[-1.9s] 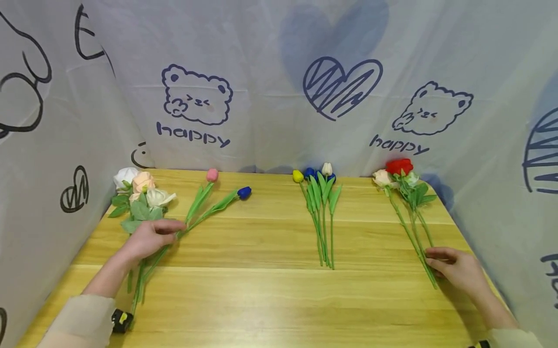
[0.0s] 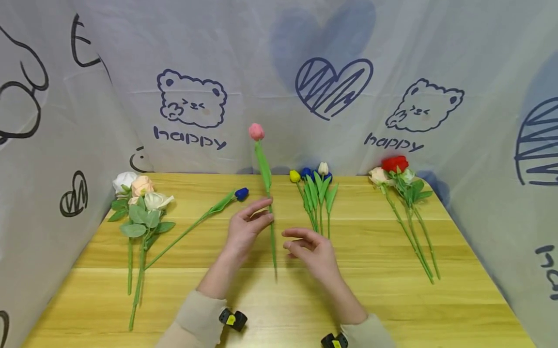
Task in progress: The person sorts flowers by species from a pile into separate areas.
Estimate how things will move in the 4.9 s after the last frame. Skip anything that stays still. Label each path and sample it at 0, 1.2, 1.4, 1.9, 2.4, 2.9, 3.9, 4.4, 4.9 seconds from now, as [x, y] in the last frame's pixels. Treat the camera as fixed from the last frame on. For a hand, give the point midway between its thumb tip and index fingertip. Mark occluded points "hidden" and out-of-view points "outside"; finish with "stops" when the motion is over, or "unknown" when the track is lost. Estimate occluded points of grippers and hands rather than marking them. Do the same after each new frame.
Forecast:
pink tulip: [269, 189] [280, 189] [293, 185] [320, 188] [315, 201] [313, 204] stops
blue tulip: [203, 217] [203, 217] [203, 217] [203, 217] [203, 217] [203, 217] [203, 217] [203, 217] [208, 203]
left hand: [271, 206] [272, 208] [260, 205] [212, 202] [186, 220] [189, 230] [190, 229] [190, 227] [196, 218]
right hand: [284, 234] [284, 238] [294, 233] [319, 224] [320, 235] [318, 236] [319, 236] [323, 231] [322, 224]

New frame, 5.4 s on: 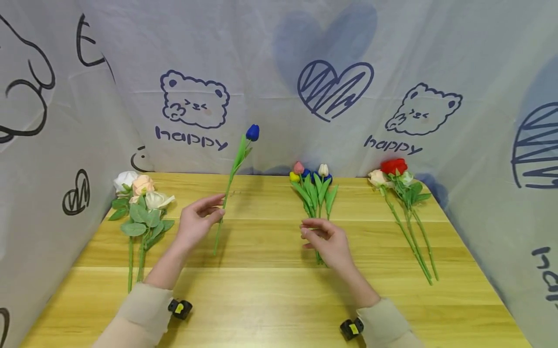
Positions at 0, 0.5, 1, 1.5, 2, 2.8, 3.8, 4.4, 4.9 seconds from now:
blue tulip: [232, 177] [260, 172] [271, 175] [273, 175] [287, 170] [318, 194] [318, 205] stops
peach rose: [140, 220] [140, 220] [140, 220] [140, 220] [140, 220] [140, 220] [140, 220] [152, 217] [156, 215]
left hand: [226, 201] [258, 196] [268, 199] [271, 199] [262, 196] [186, 204] [154, 248] stops
right hand: [300, 224] [276, 228] [272, 230] [275, 229] [292, 223] [324, 232] [325, 239] stops

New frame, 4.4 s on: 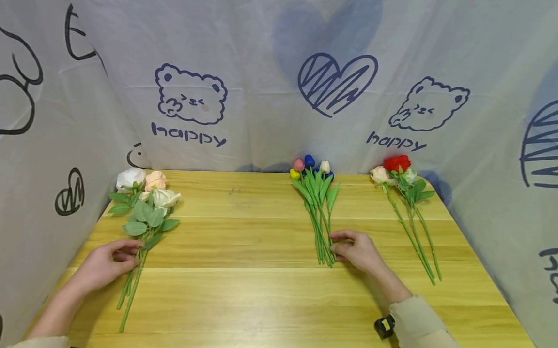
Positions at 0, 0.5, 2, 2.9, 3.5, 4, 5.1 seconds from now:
peach rose: [146, 220] [149, 219] [221, 178] [275, 182] [280, 184] [287, 176] [374, 181]
left hand: [147, 249] [149, 246] [230, 203] [278, 208] [283, 210] [280, 207] [200, 212]
right hand: [327, 239] [326, 238] [305, 225] [279, 244] [282, 243] [289, 239] [368, 237]

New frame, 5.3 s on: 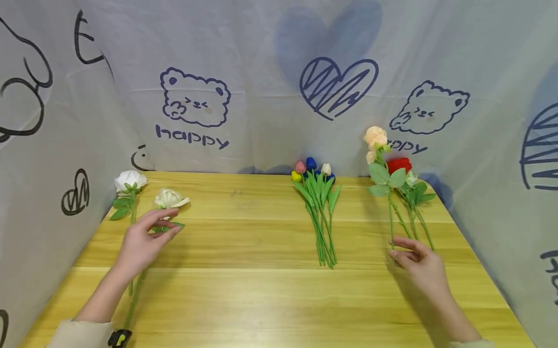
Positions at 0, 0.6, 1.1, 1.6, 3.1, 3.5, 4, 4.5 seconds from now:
peach rose: [388, 187] [411, 204] [402, 210] [401, 211] [381, 219] stops
cream rose: [159, 230] [159, 230] [149, 242] [156, 243] [158, 244] [161, 234] [196, 205] [243, 193]
left hand: [183, 218] [160, 248] [157, 257] [159, 259] [155, 256] [160, 243] [198, 215] [244, 208]
right hand: [384, 241] [419, 250] [416, 251] [415, 251] [415, 248] [412, 245] [385, 228] [334, 221]

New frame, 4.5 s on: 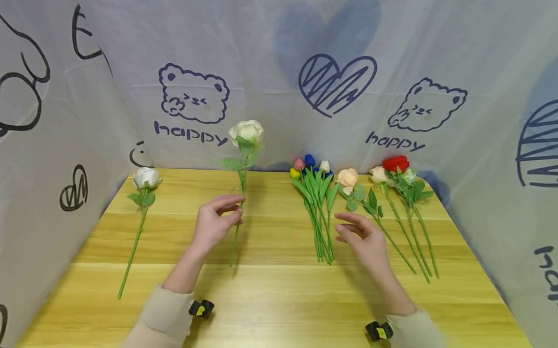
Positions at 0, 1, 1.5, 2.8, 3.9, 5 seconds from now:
cream rose: [242, 188] [271, 181] [275, 181] [381, 187] [390, 213] [384, 214]
left hand: [243, 204] [273, 198] [276, 198] [193, 198] [141, 218] [147, 232]
right hand: [332, 218] [275, 232] [278, 232] [378, 224] [394, 244] [392, 244]

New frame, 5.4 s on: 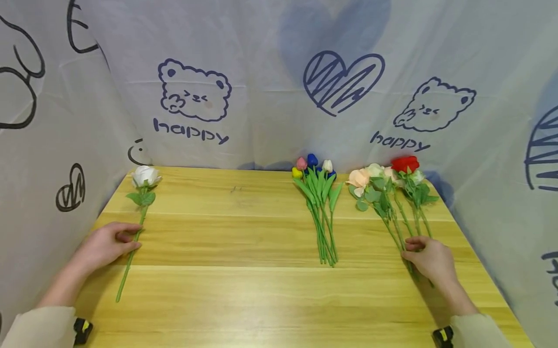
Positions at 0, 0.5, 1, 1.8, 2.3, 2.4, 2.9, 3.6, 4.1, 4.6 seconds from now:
white rose: [141, 224] [141, 225] [141, 226] [148, 222] [192, 204] [204, 201] [257, 195] [271, 192] [273, 192] [294, 186]
left hand: [149, 233] [147, 234] [145, 235] [158, 221] [200, 211] [210, 210] [258, 208] [277, 207] stops
right hand: [395, 244] [393, 244] [390, 244] [393, 237] [367, 225] [358, 224] [305, 231] [278, 242] [281, 240] [299, 235]

